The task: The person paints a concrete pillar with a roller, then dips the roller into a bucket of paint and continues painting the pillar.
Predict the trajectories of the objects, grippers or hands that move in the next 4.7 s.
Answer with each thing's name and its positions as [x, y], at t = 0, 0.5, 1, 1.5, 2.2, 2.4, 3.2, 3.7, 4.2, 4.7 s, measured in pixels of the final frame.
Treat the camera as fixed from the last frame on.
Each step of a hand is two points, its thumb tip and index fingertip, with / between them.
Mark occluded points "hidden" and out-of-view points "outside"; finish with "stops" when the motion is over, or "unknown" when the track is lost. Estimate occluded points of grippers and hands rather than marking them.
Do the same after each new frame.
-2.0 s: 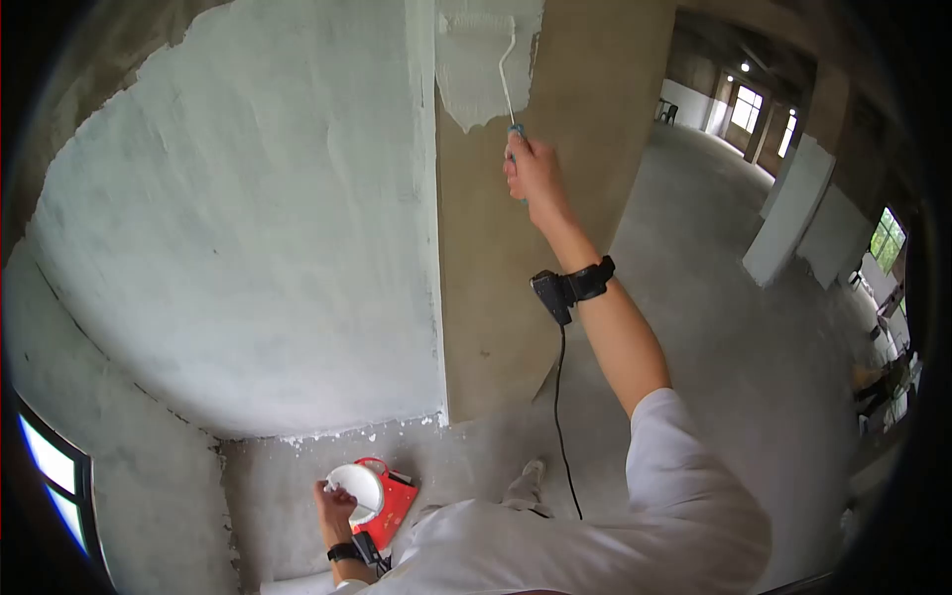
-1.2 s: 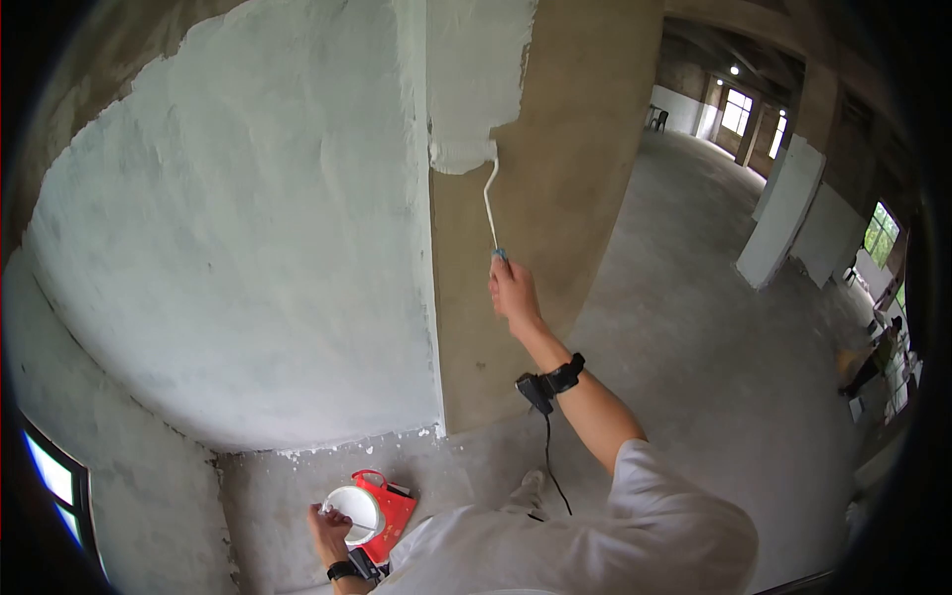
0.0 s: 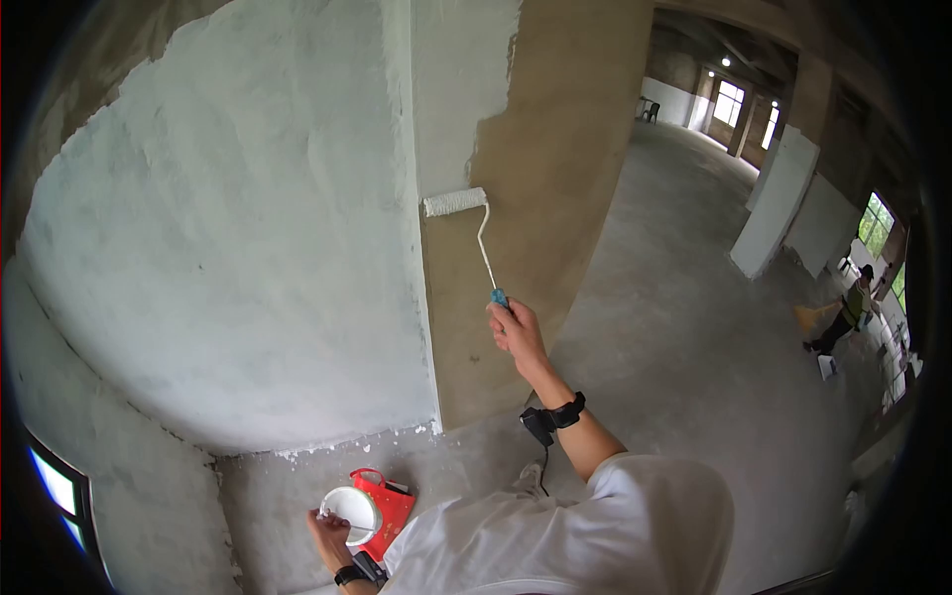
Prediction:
paint roller with blue handle: [482, 245] [520, 141] outside outside [478, 191] [477, 240] [526, 143] [514, 256] [528, 198] [560, 89]
small white paint bucket: [350, 516] [353, 528] [347, 532] [344, 531] [350, 528] [350, 530] [347, 543] [350, 525] stops
left hand: [314, 510]/[322, 518] [318, 518]/[328, 525] [342, 540]/[321, 525] [329, 533]/[309, 520] [313, 521]/[323, 530] [315, 522]/[324, 531] [311, 534]/[320, 542] [312, 519]/[321, 527] [318, 518]/[326, 526] [318, 511]/[326, 519]
right hand: [495, 305]/[492, 315] [535, 213]/[547, 196] [536, 55]/[547, 42] [520, 31]/[527, 25] [492, 250]/[497, 239] [491, 299]/[496, 288] [538, 210]/[543, 202] [527, 309]/[532, 300] [536, 260]/[541, 252] [571, 140]/[577, 137]

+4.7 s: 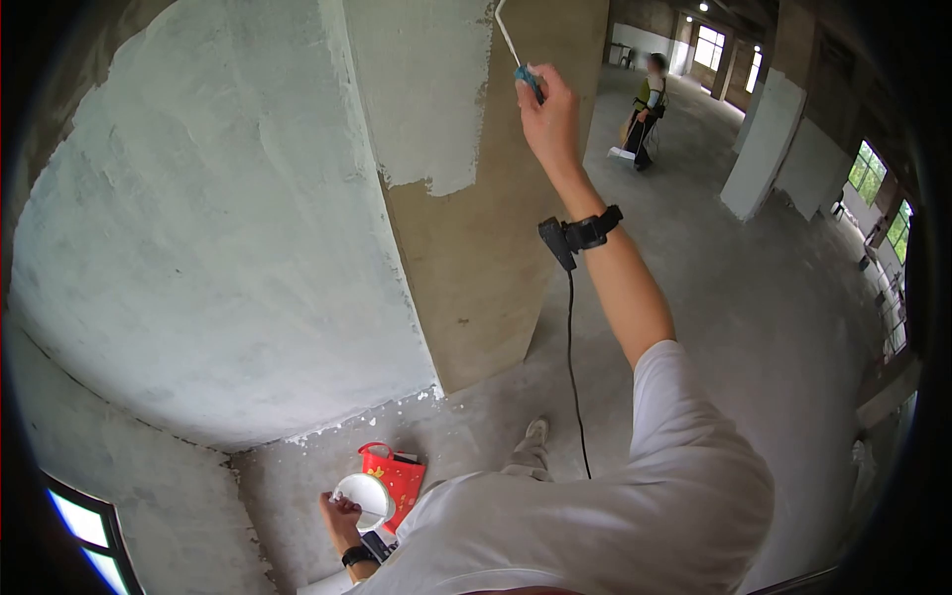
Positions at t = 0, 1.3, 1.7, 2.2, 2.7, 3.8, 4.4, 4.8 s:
paint roller with blue handle: [504, 30] [483, 298] [509, 314] [502, 316] [503, 315] [476, 376] [484, 391] [482, 390]
small white paint bucket: [361, 501] [515, 332] [518, 356] [508, 349] [512, 346] [503, 362] stops
left hand: [327, 493]/[335, 500] [516, 333]/[525, 338] [531, 344]/[537, 350] [526, 351]/[529, 358] [523, 350]/[523, 350] [465, 415]/[454, 416] [476, 412]/[467, 419] [480, 423]/[478, 441]
right hand: [523, 82]/[529, 77] [521, 335]/[523, 333] [541, 350]/[537, 361] [507, 346]/[504, 356] [511, 341]/[509, 345] [511, 322]/[511, 340] [503, 331]/[500, 348] [507, 332]/[505, 350]

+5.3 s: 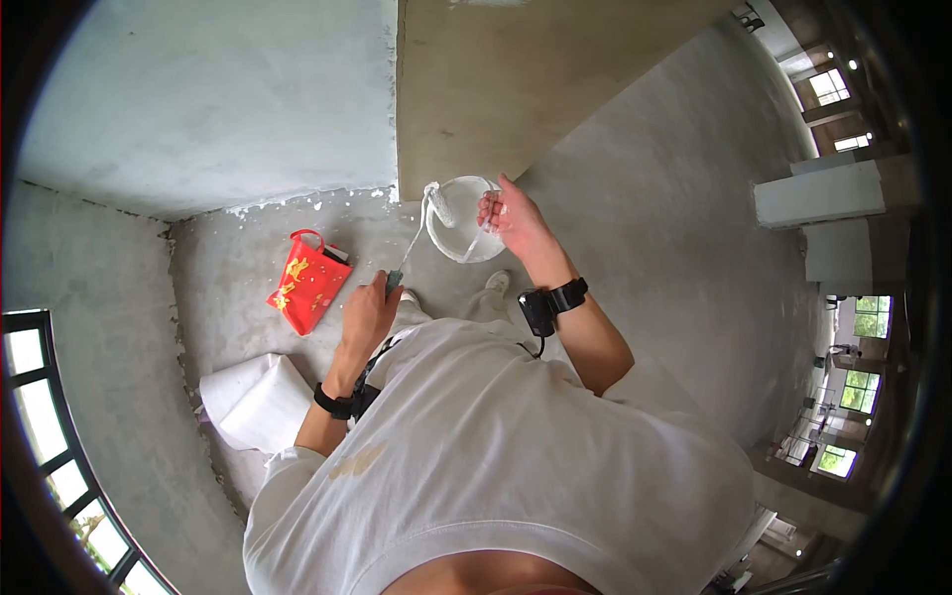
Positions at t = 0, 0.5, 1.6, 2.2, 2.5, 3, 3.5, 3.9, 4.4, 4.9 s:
paint roller with blue handle: [419, 232] [410, 230] [398, 218] [412, 224] [407, 228] [373, 185] outside outside [373, 34] [370, 82]
small white paint bucket: [470, 220] [463, 223] [470, 223] [478, 219] [477, 219] [477, 218] [485, 228] [487, 223] [488, 221] [498, 224]
left hand: [401, 289]/[384, 289] [381, 296]/[365, 290] [380, 285]/[366, 276] [384, 288]/[371, 280] [373, 292]/[361, 282] [357, 254]/[347, 249] [384, 75]/[398, 95] [373, 72]/[387, 95] [376, 103]/[383, 126] [373, 137]/[379, 156]
right hand: [503, 175]/[490, 197] [497, 176]/[487, 197] [508, 175]/[495, 196] [517, 174]/[504, 194] [518, 175]/[505, 196] [522, 176]/[508, 199] [526, 187]/[512, 206] [522, 189]/[510, 209] [526, 191]/[515, 208] [537, 199]/[523, 216]

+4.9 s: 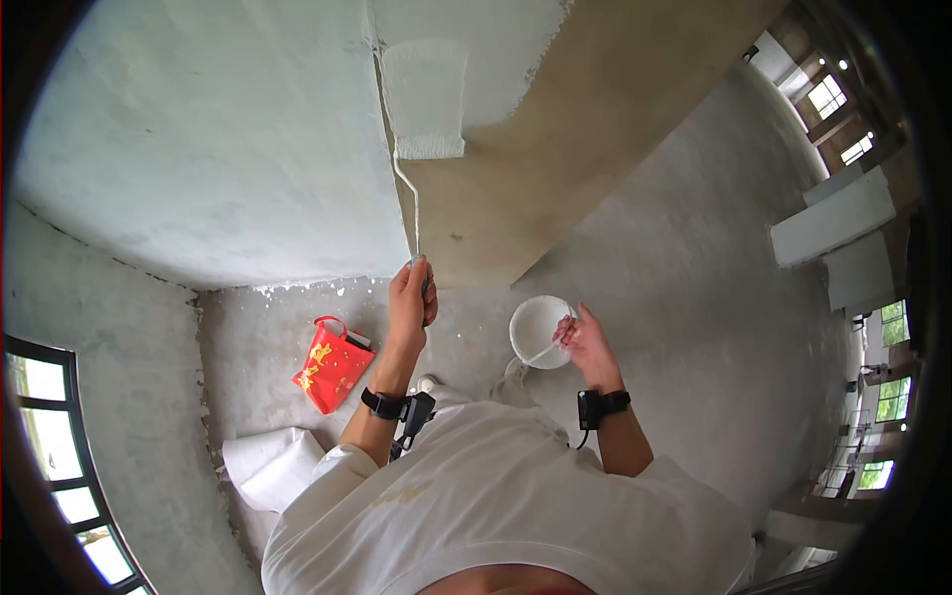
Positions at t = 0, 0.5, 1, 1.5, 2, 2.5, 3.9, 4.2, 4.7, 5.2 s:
paint roller with blue handle: [415, 196] [408, 202] [358, 133] [386, 167] [404, 157] [403, 18] [456, 150] [481, 47] [482, 58] [464, 175]
left hand: [422, 258]/[428, 279] [414, 259]/[421, 280] [364, 218]/[384, 238] [390, 233]/[397, 254] [409, 215]/[415, 238] [403, 95]/[413, 128] [460, 205]/[465, 227] [482, 117]/[488, 141] [490, 125]/[495, 148] [473, 223]/[476, 240]
right hand: [582, 303]/[570, 322] [577, 303]/[565, 323] [562, 300]/[555, 318] [578, 304]/[566, 321] [576, 305]/[561, 323] [580, 302]/[566, 320] [581, 308]/[567, 324] [582, 310]/[569, 325] [586, 314]/[573, 327] [591, 305]/[579, 320]

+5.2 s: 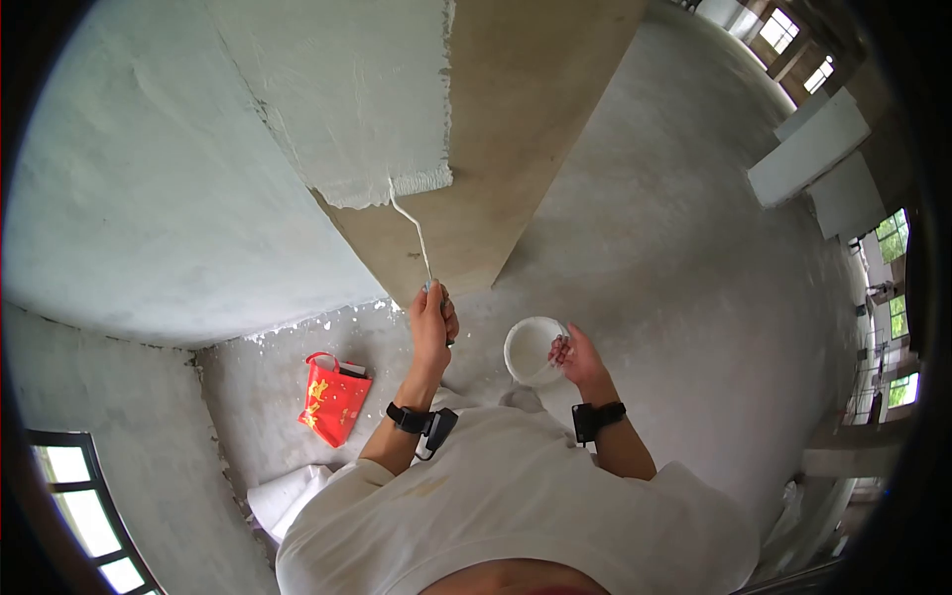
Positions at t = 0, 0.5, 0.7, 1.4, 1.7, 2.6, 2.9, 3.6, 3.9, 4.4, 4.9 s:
paint roller with blue handle: [418, 231] [420, 223] [402, 208] [363, 80] outside hidden hidden hidden hidden hidden [258, 169]
small white paint bucket: [537, 351] [554, 321] [555, 318] [545, 318] [539, 321] [517, 363] [517, 363] [517, 362] [514, 363] [513, 365] [501, 365]
left hand: [437, 282]/[443, 298] [440, 273]/[451, 293] [423, 264]/[436, 285] [377, 166]/[403, 192] [339, 58]/[376, 89] outside unknown
right hand: [571, 324]/[562, 341] [579, 289]/[574, 308] [579, 287]/[576, 304] [569, 285]/[565, 303] [559, 286]/[557, 305] [531, 329]/[530, 340] [530, 329]/[528, 340] [532, 329]/[530, 340] [533, 329]/[531, 340] [527, 332]/[525, 342] [518, 333]/[517, 346]

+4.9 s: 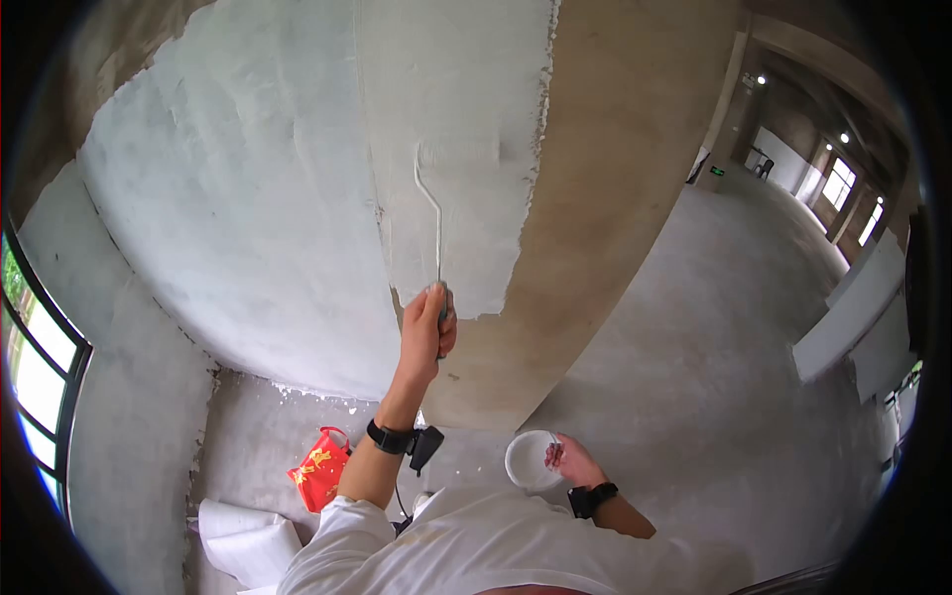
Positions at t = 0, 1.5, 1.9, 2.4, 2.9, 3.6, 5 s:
paint roller with blue handle: [439, 217] [410, 240] [397, 222] [367, 87] [389, 217] [402, 298] [411, 298]
small white paint bucket: [535, 460] [530, 460] [524, 465] [535, 463] [527, 461] [506, 461] [506, 467]
left hand: [438, 286]/[446, 310] [413, 301]/[421, 322] [400, 286]/[414, 306] [369, 147]/[385, 174] [390, 280]/[403, 303] [403, 347]/[410, 365] [409, 342]/[413, 360]
right hand: [558, 435]/[554, 445] [554, 435]/[551, 447] [549, 437]/[544, 450] [557, 437]/[554, 450] [550, 433]/[546, 446] [530, 435]/[525, 448] [533, 450]/[526, 460]

